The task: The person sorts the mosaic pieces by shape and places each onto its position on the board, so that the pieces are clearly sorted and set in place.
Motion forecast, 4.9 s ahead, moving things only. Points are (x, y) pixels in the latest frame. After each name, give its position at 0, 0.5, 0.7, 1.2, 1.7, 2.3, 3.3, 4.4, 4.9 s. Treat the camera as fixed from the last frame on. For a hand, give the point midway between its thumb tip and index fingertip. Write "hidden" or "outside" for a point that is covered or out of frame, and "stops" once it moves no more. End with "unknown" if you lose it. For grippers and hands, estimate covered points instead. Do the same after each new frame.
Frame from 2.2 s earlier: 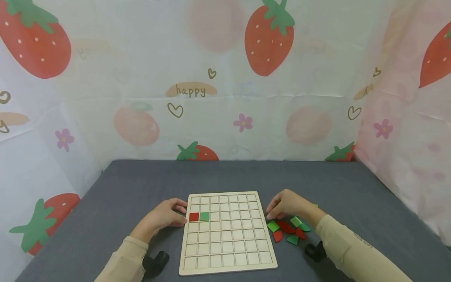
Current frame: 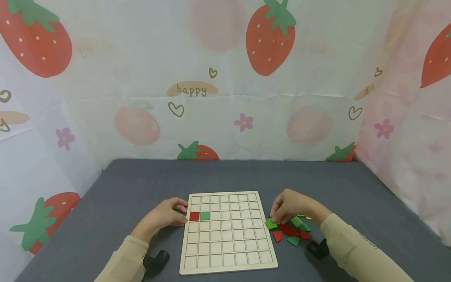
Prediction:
lime green square tile: (271, 224) (264, 219) (260, 217) (250, 215) (243, 214) (235, 213) (223, 213) (216, 214) (215, 214)
right hand: (266, 214) (259, 209) (256, 208) (247, 206) (240, 204) (233, 204) (221, 204) (215, 206) (215, 207)

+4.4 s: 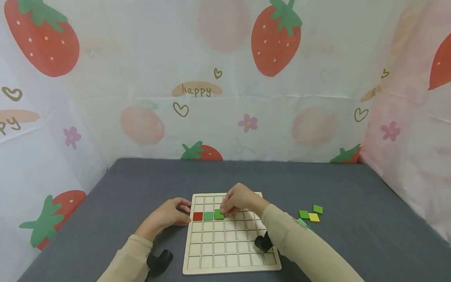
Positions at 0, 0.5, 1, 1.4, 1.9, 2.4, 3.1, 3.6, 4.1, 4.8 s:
right hand: (219, 206) (219, 207) (218, 208) (218, 208) (226, 201) (238, 201) (254, 198) (269, 198) (281, 201) (288, 204)

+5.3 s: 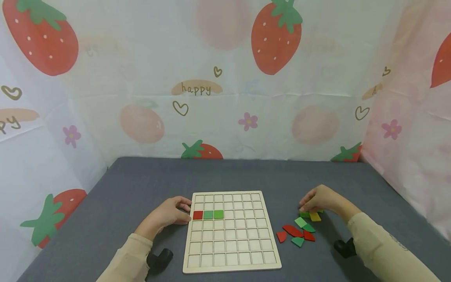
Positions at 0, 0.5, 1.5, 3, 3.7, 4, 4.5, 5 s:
lime green square tile: (304, 214) (304, 213) (303, 211) (280, 205) (269, 205) (264, 205) (259, 206) (257, 206)
right hand: (293, 205) (297, 208) (295, 205) (273, 199) (263, 198) (259, 198) (253, 199) (251, 200)

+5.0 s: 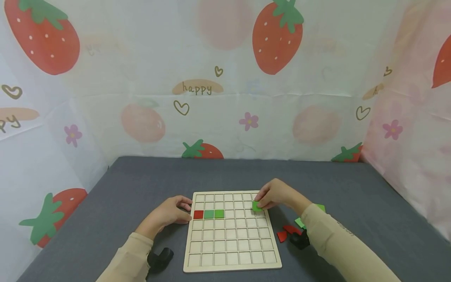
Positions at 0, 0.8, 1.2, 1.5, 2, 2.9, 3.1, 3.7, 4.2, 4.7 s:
lime green square tile: (257, 206) (247, 208) (242, 210) (238, 212) (233, 213) stops
right hand: (252, 199) (242, 201) (238, 202) (234, 204) (229, 205) (227, 206) (227, 206) (227, 207) (240, 195) (253, 193)

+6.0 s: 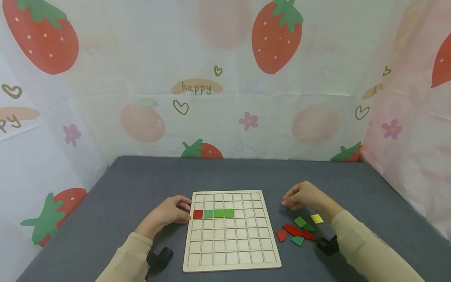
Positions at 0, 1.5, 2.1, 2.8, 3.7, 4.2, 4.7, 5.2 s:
light green square tile: (300, 222) (299, 224) (300, 224) (300, 225) (281, 215) (271, 214) (264, 213) (257, 212)
right hand: (276, 199) (290, 216) (293, 219) (293, 216) (276, 208) (267, 206) (260, 204) (253, 203)

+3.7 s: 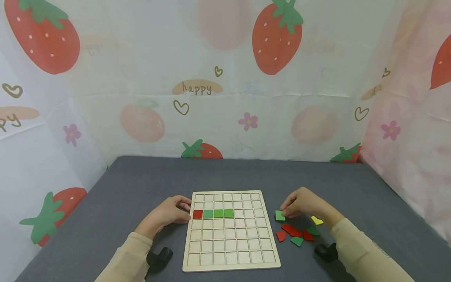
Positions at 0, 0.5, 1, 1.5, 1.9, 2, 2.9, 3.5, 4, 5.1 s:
light green square tile: (280, 215) (271, 214) (263, 213) (257, 213) (249, 213) (247, 213) (239, 212) stops
right hand: (275, 208) (266, 206) (260, 204) (253, 203) (246, 203) (245, 203) (237, 204) (239, 202) (253, 196) (273, 193)

